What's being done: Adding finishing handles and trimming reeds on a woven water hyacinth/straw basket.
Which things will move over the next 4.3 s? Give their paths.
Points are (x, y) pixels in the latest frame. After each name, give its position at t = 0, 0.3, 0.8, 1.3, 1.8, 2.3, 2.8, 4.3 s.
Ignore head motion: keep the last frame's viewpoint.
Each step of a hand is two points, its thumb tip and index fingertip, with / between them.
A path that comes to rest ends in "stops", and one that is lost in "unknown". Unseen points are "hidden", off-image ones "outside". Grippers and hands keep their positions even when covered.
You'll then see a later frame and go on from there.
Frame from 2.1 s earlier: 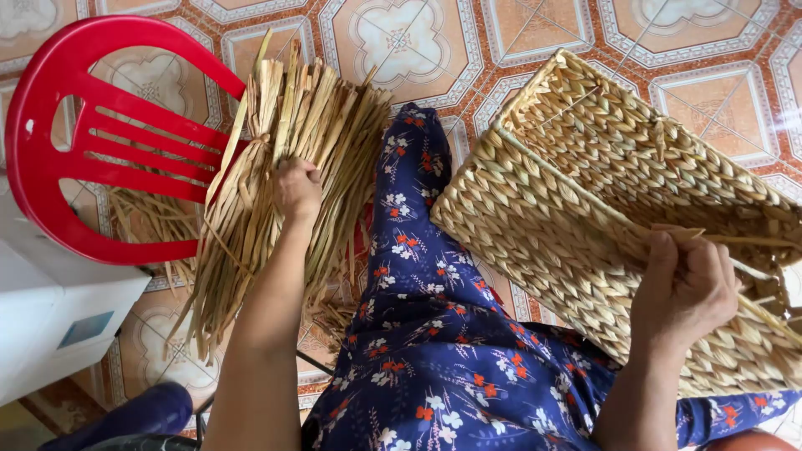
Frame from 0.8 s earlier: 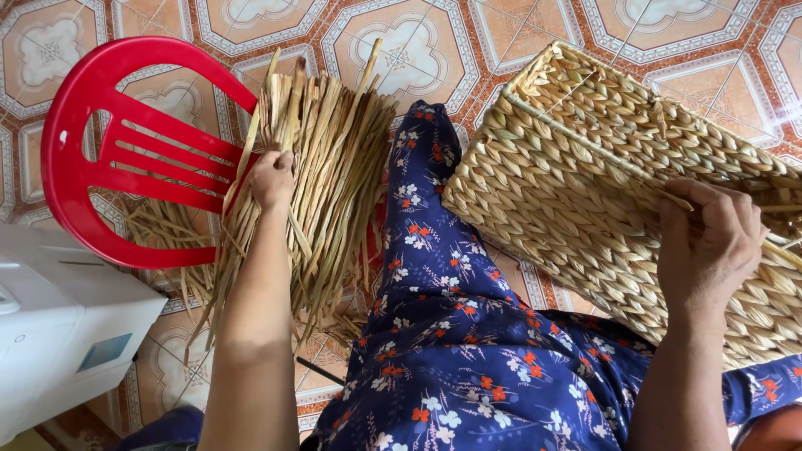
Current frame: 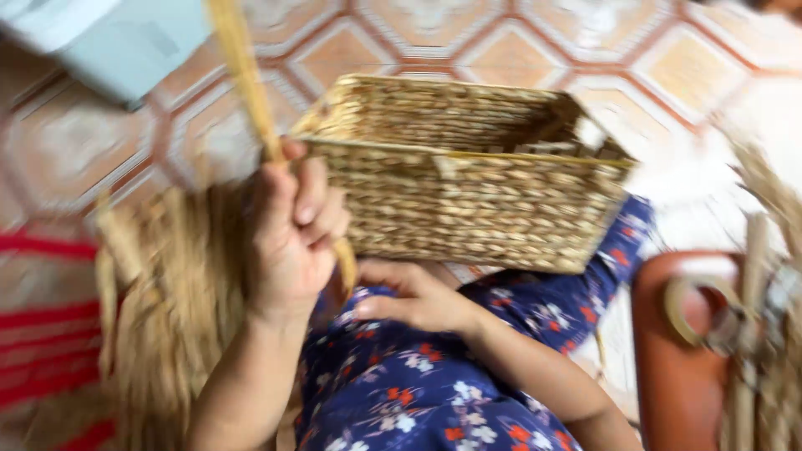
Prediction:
metal scissors: hidden outside (790, 341) outside (609, 293) (589, 281) (649, 390) (748, 337)
dried water hyacinth strand: (276, 157) (397, 216) (411, 270) (428, 311) (444, 314) (437, 304) (421, 247) (477, 274)
left hand: (261, 174)/(302, 160) (272, 109)/(297, 127) (318, 149)/(337, 157) (433, 214)/(434, 215) (480, 248)/(488, 238) (488, 242)/(492, 238) (320, 130)/(343, 136) (490, 219)/(480, 209)
right hand: (362, 301)/(347, 251) (533, 296)/(516, 300) (744, 365)/(790, 366) (759, 356)/outside (555, 345)/(562, 283) (555, 319)/(558, 276) (683, 430)/(626, 385) (494, 222)/(497, 212)

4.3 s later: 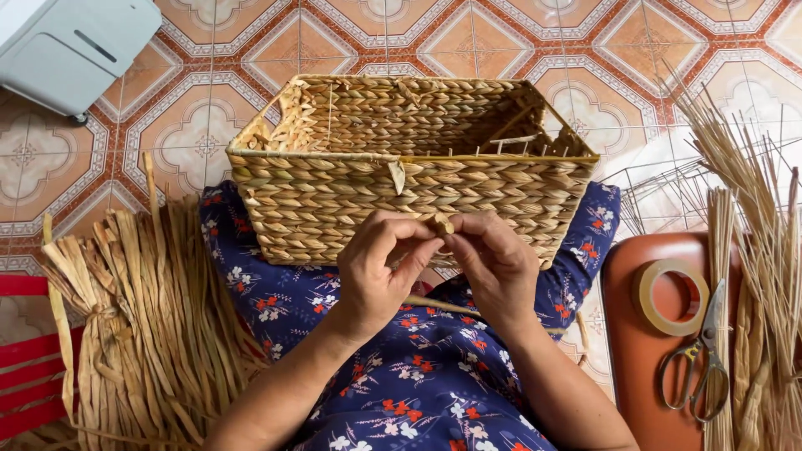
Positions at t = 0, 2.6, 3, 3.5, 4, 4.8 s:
metal scissors: (704, 345) (704, 345) (704, 345) (701, 356) (705, 340) (483, 239)
dried water hyacinth strand: (432, 301) hidden (477, 256) (352, 232) (382, 253) (427, 259)
dried water hyacinth strand: hidden (694, 159) (522, 285) (418, 267) (415, 277) (455, 271)
right hand: (447, 241)/(449, 230) outside (530, 230)/(533, 216) (694, 366)/(721, 360) (682, 369)/(725, 351) (459, 284)/(491, 215)

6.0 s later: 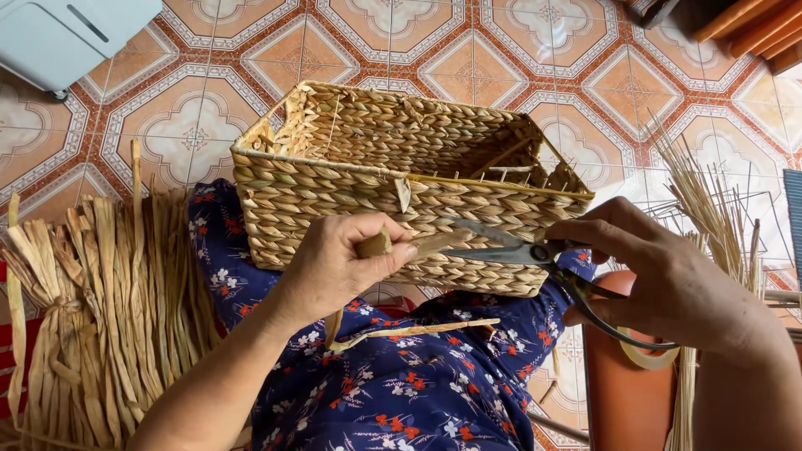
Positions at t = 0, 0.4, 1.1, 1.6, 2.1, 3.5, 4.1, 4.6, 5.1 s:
metal scissors: (541, 254) (526, 259) (496, 242) (503, 203) (544, 202) (450, 267) (529, 245) (524, 250) (519, 257)
dried water hyacinth strand: (333, 319) (331, 323) (361, 344) (395, 331) (399, 251) (433, 266) (425, 224) (430, 250) (432, 250)
dried water hyacinth strand: (376, 333) (373, 331) (399, 334) (428, 301) (408, 283) (404, 234) (382, 304) (386, 255) (390, 254)
left hand: (412, 251)/(406, 249) (412, 262)/(404, 259) (440, 238)/(433, 221) (440, 259)/(452, 221) (378, 197)/(395, 203) (441, 234)/(437, 235) (413, 239)/(414, 238) (414, 261)/(412, 248) (417, 264)/(414, 251)
right hand: (569, 314)/(549, 234) (562, 303)/(530, 237) (447, 282)/(482, 234) (459, 235)/(490, 198) (491, 245)/(520, 203) (428, 289)/(442, 249) (516, 293)/(522, 232) (556, 294)/(525, 223) (549, 302)/(521, 237)

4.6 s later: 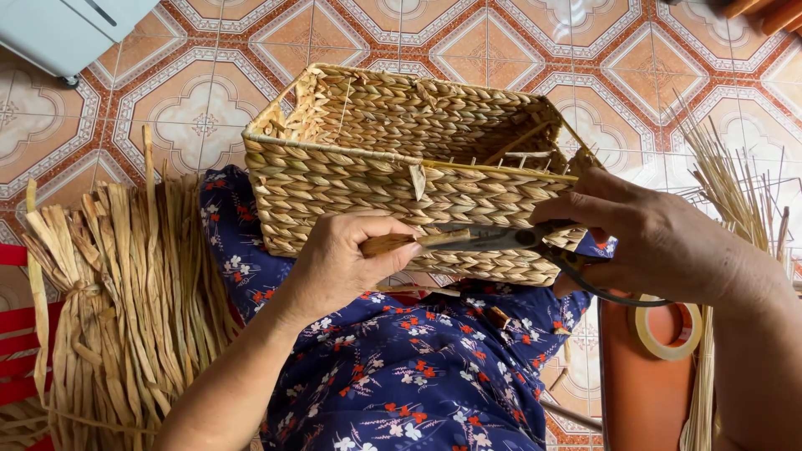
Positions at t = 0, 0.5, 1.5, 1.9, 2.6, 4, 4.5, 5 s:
metal scissors: (529, 238) (524, 245) (530, 266) (683, 271) hidden (676, 282) stops
dried water hyacinth strand: (432, 239) (435, 239) (430, 246) (433, 215) (578, 201) (533, 168) (541, 219) (563, 227)
dried water hyacinth strand: (388, 244) (392, 244) (408, 244) (398, 225) (478, 229) (384, 114) stops
left hand: (416, 251)/(414, 237) (419, 253)/(416, 240) (443, 256)/(437, 245) (422, 227)/(422, 234) (523, 83)/(555, 112) (500, 162)/(512, 97) (438, 202)/(437, 204) (448, 226)/(430, 218)
right hand: (562, 282)/(530, 211) (554, 291)/(526, 224) (545, 314)/(530, 252) (654, 292)/(692, 266) (659, 304)/(657, 236) (633, 164)/(621, 156) (688, 237)/(674, 245) (472, 236)/(474, 216)

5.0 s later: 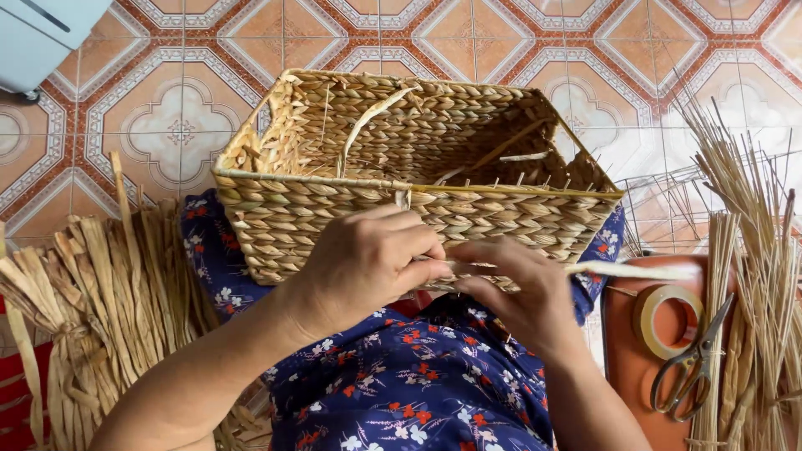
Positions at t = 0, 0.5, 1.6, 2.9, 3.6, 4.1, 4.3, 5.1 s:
metal scissors: (697, 351) (697, 351) (707, 361) (562, 335) (683, 347) stops
dried water hyacinth strand: (570, 268) (485, 243) (470, 326) (483, 339) (490, 341) (471, 269) (468, 267) (471, 280)
left hand: (444, 272)/(425, 264) (388, 221)/(382, 220) (412, 212)/(423, 213) (478, 276)/(476, 276) (487, 300)/(477, 287) (403, 186)/(402, 178) (411, 187)/(411, 188) (418, 186)/(407, 187)
right hand: (471, 274)/(472, 251) (491, 250)/(487, 248) (676, 391)/(715, 389) (543, 347)/(547, 297) (575, 319)/(584, 284) (474, 210)/(479, 202) (456, 205)/(465, 196) (423, 209)/(432, 183)

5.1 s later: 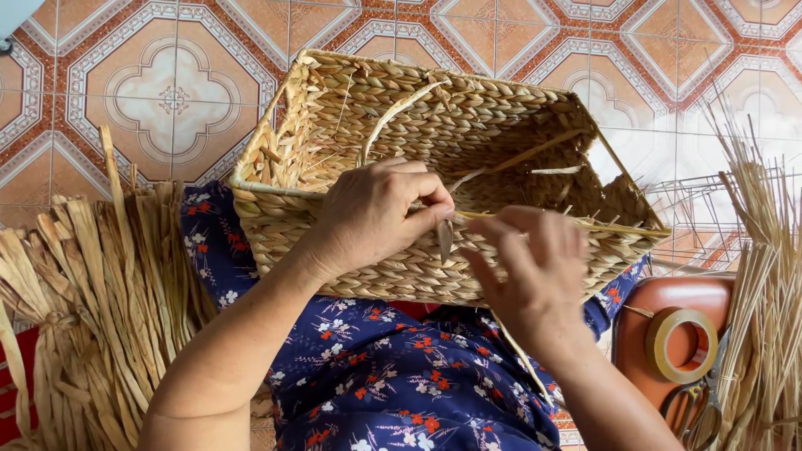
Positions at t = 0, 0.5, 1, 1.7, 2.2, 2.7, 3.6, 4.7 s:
dried water hyacinth strand: (504, 326) (499, 303) (579, 218) (506, 54) (530, 72) (555, 80) (495, 28) (498, 53)
left hand: (451, 213)/(437, 210) (451, 208)/(439, 207) (451, 203)/(432, 205) (451, 203)/(433, 205) (452, 199)/(432, 201) (453, 198)/(437, 198) (452, 193)/(435, 190) (439, 225)/(426, 206)
right hand: (459, 244)/(473, 219) (482, 228)/(490, 196) (671, 217)/(631, 208) outside unknown

